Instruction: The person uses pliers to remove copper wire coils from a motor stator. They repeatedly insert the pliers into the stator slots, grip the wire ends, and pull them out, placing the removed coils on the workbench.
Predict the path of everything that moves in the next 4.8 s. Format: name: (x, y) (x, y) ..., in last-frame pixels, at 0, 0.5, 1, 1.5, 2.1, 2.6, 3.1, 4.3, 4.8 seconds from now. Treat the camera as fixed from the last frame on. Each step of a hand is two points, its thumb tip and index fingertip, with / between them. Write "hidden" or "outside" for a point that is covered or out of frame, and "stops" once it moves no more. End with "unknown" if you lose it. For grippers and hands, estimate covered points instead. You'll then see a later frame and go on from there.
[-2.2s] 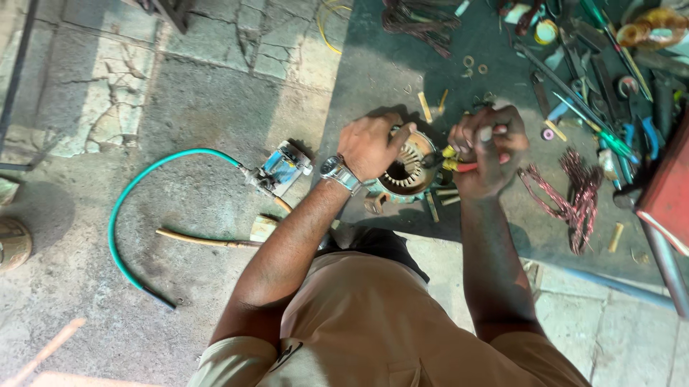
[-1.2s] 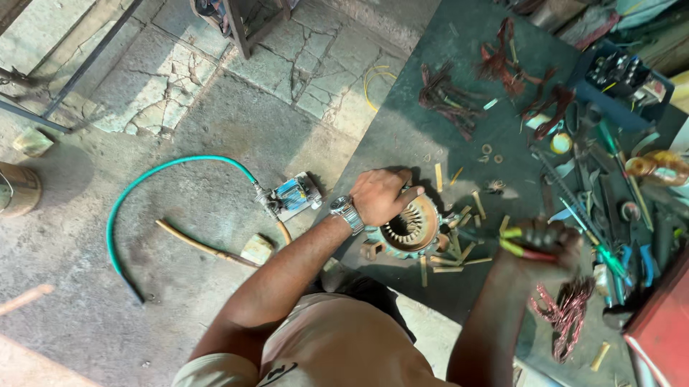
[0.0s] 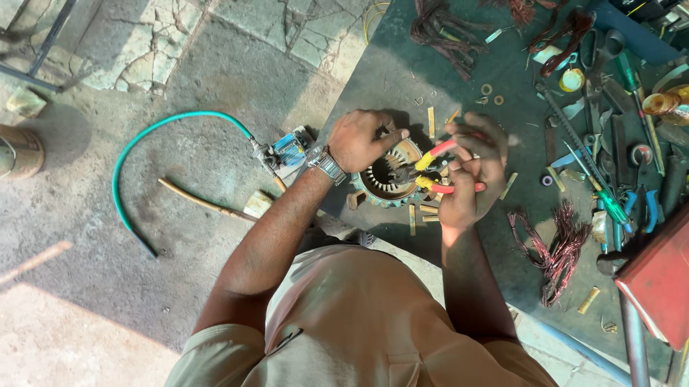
red and yellow handled pliers: (422, 172) (425, 167) (434, 171) (440, 171) (466, 183) (489, 177) (462, 192) (460, 178) (438, 182)
left hand: (406, 133)/(390, 132) (411, 135)/(394, 132) (416, 143)/(397, 131) (415, 143)/(397, 132) (409, 139)/(394, 132) (403, 138)/(390, 133) stops
right hand: (455, 165)/(459, 135) (451, 168)/(455, 135) (489, 147)/(492, 139) (491, 153)/(496, 146) (533, 182)/(545, 184) (543, 180)/(560, 193) (481, 188)/(486, 187) (492, 169)/(515, 139) (480, 182)/(504, 141)

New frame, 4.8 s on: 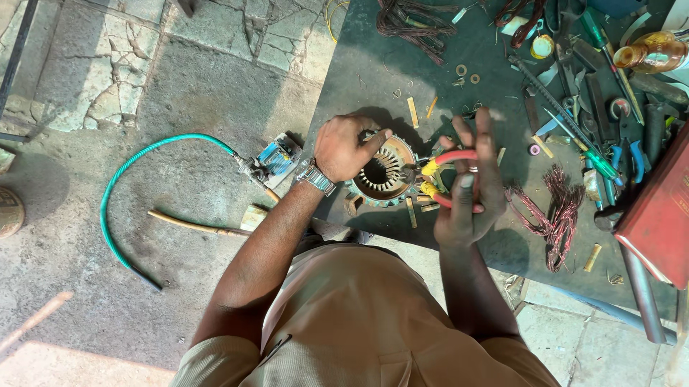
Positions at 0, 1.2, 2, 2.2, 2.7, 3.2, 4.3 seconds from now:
red and yellow handled pliers: (428, 178) (418, 172) (429, 177) (414, 186) (412, 197) (423, 176) (383, 208)
round slotted motor stator: (383, 171) (384, 175) (384, 176) (383, 174) (387, 171) (386, 172) (413, 173)
left hand: (389, 133)/(376, 132) (389, 136)/(377, 136) (389, 139)/(377, 139) (389, 137)/(377, 137) (387, 135)/(376, 136) (389, 135)/(378, 138) (400, 146)/(389, 144)
right hand: (470, 173)/(489, 127) (428, 159)/(428, 131) (469, 151)/(475, 154) (438, 172)/(447, 177) (470, 196)/(459, 182) (458, 155)/(461, 134) (390, 188)/(392, 179)

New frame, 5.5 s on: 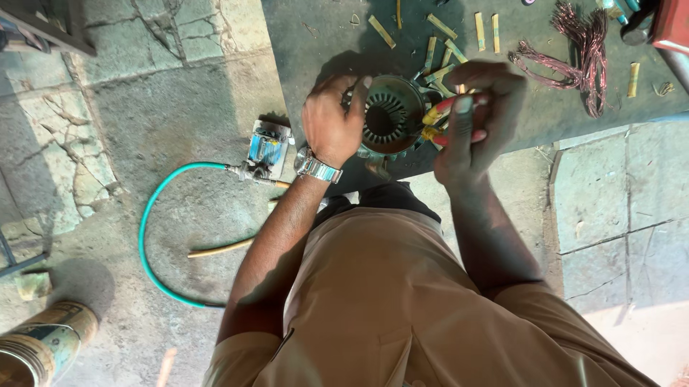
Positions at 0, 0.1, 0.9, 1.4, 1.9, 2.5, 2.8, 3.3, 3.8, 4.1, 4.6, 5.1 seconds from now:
red and yellow handled pliers: (431, 125) (437, 120) (437, 119) (436, 116) (434, 113) (438, 106) (440, 103) (433, 121) (517, 109) (451, 112) (458, 132) (443, 138)
round slotted motor stator: (390, 115) (391, 113) (392, 115) (392, 115) (391, 115) (394, 115) (393, 112) (387, 117) (383, 119) (401, 124) (406, 135) (404, 133)
left hand: (367, 79)/(358, 80) (365, 79)/(357, 80) (366, 79)/(357, 79) (367, 81)/(358, 83) (368, 81)/(359, 83) (368, 77)/(358, 80) (366, 78)/(356, 79) (368, 82)/(361, 81) (370, 83)/(367, 81) (384, 87)/(374, 85) (392, 96)/(381, 93) (391, 92)/(381, 92)
right hand: (475, 101)/(473, 91) (486, 93)/(483, 84) (484, 100)/(481, 82) (487, 99)/(489, 85) (494, 94)/(496, 78) (473, 113)/(458, 93) (489, 67)/(496, 70) (514, 82)/(516, 81) (650, 108)/(628, 97) (544, 102)/(530, 58) (512, 99)/(492, 48) (464, 123)/(430, 100)

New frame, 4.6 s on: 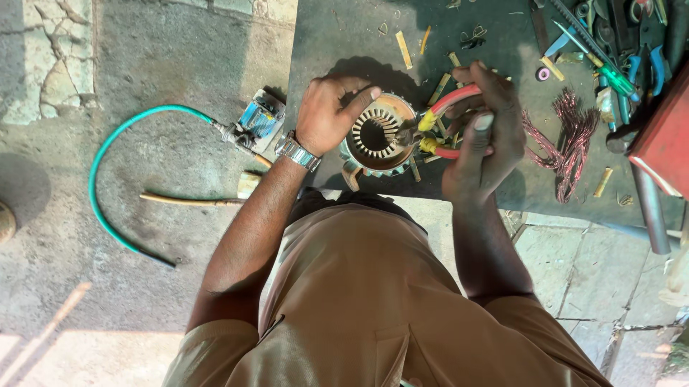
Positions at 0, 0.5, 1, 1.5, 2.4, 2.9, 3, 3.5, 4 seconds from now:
red and yellow handled pliers: (427, 133) (412, 132) (394, 136) (391, 138) (631, 82) (608, 93) (584, 81) (516, 134) (507, 137)
thin pale insulation strip: hidden hidden hidden hidden (511, 53) (476, 68) (470, 56) (421, 66) (421, 66)
left hand: (380, 91)/(371, 87) (380, 87)/(372, 86) (380, 85)/(371, 84) (381, 85)/(373, 83) (378, 88)/(369, 84) (376, 84)/(367, 84) (374, 83)/(366, 81) (368, 84)/(363, 81) (369, 85)/(363, 85)
right hand: (481, 114)/(478, 65) (434, 120)/(411, 93) (405, 136)/(383, 114) (399, 133)/(378, 115) (566, 109)/(541, 110) outside outside (545, 116)/(562, 90) (533, 121)/(548, 88)

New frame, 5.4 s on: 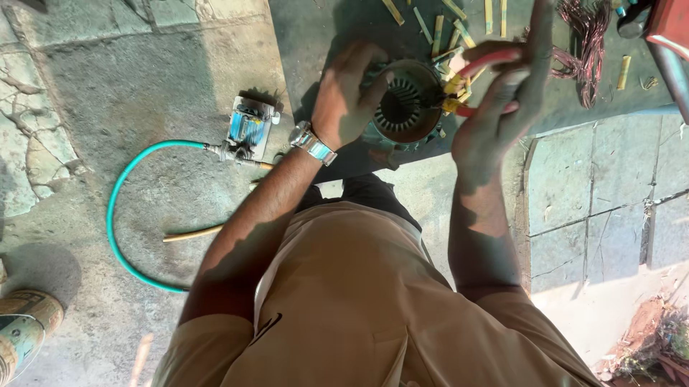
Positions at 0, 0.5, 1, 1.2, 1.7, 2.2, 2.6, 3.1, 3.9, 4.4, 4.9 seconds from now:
red and yellow handled pliers: (452, 95) (432, 100) (455, 93) (508, 106) (469, 100) (451, 103) (422, 131) (462, 87) (454, 112) (435, 116) (510, 108)
round slotted motor stator: (405, 103) (397, 94) (394, 96) (395, 97) (397, 99) (393, 97) (391, 96) (391, 99) (397, 99) (398, 98) (395, 87)
right hand: (506, 77)/(509, 26) (502, 63)/(490, 67) (556, 40)/(529, 50) (623, 77)/(605, 72) (552, 89)/(508, 35) (515, 93)/(483, 40) (414, 147)/(386, 112) (523, 65)/(505, 51) (519, 98)/(473, 48) (465, 116)/(425, 73) (410, 181)/(376, 142)

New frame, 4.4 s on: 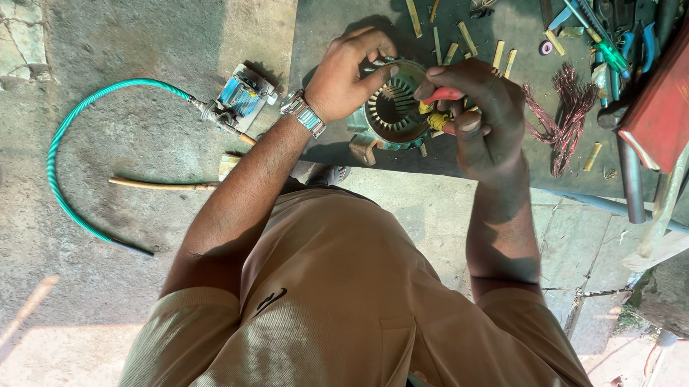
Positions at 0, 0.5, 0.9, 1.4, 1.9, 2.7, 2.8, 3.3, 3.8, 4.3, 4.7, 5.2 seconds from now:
red and yellow handled pliers: (432, 114) (500, 136) (539, 149) (576, 161) (459, 118) (451, 121) (453, 120) (453, 118) (446, 116) (457, 117) (459, 121) (447, 140)
right hand: (461, 118)/(433, 71) (390, 172)/(368, 127) (384, 180)/(385, 154) outside/(687, 159) (548, 118)/(509, 77) (543, 123)/(529, 77) (541, 125)/(527, 79) (550, 120)/(526, 79) (505, 106)/(510, 84) (540, 98)/(528, 107) (536, 102)/(518, 111) (548, 118)/(522, 117)

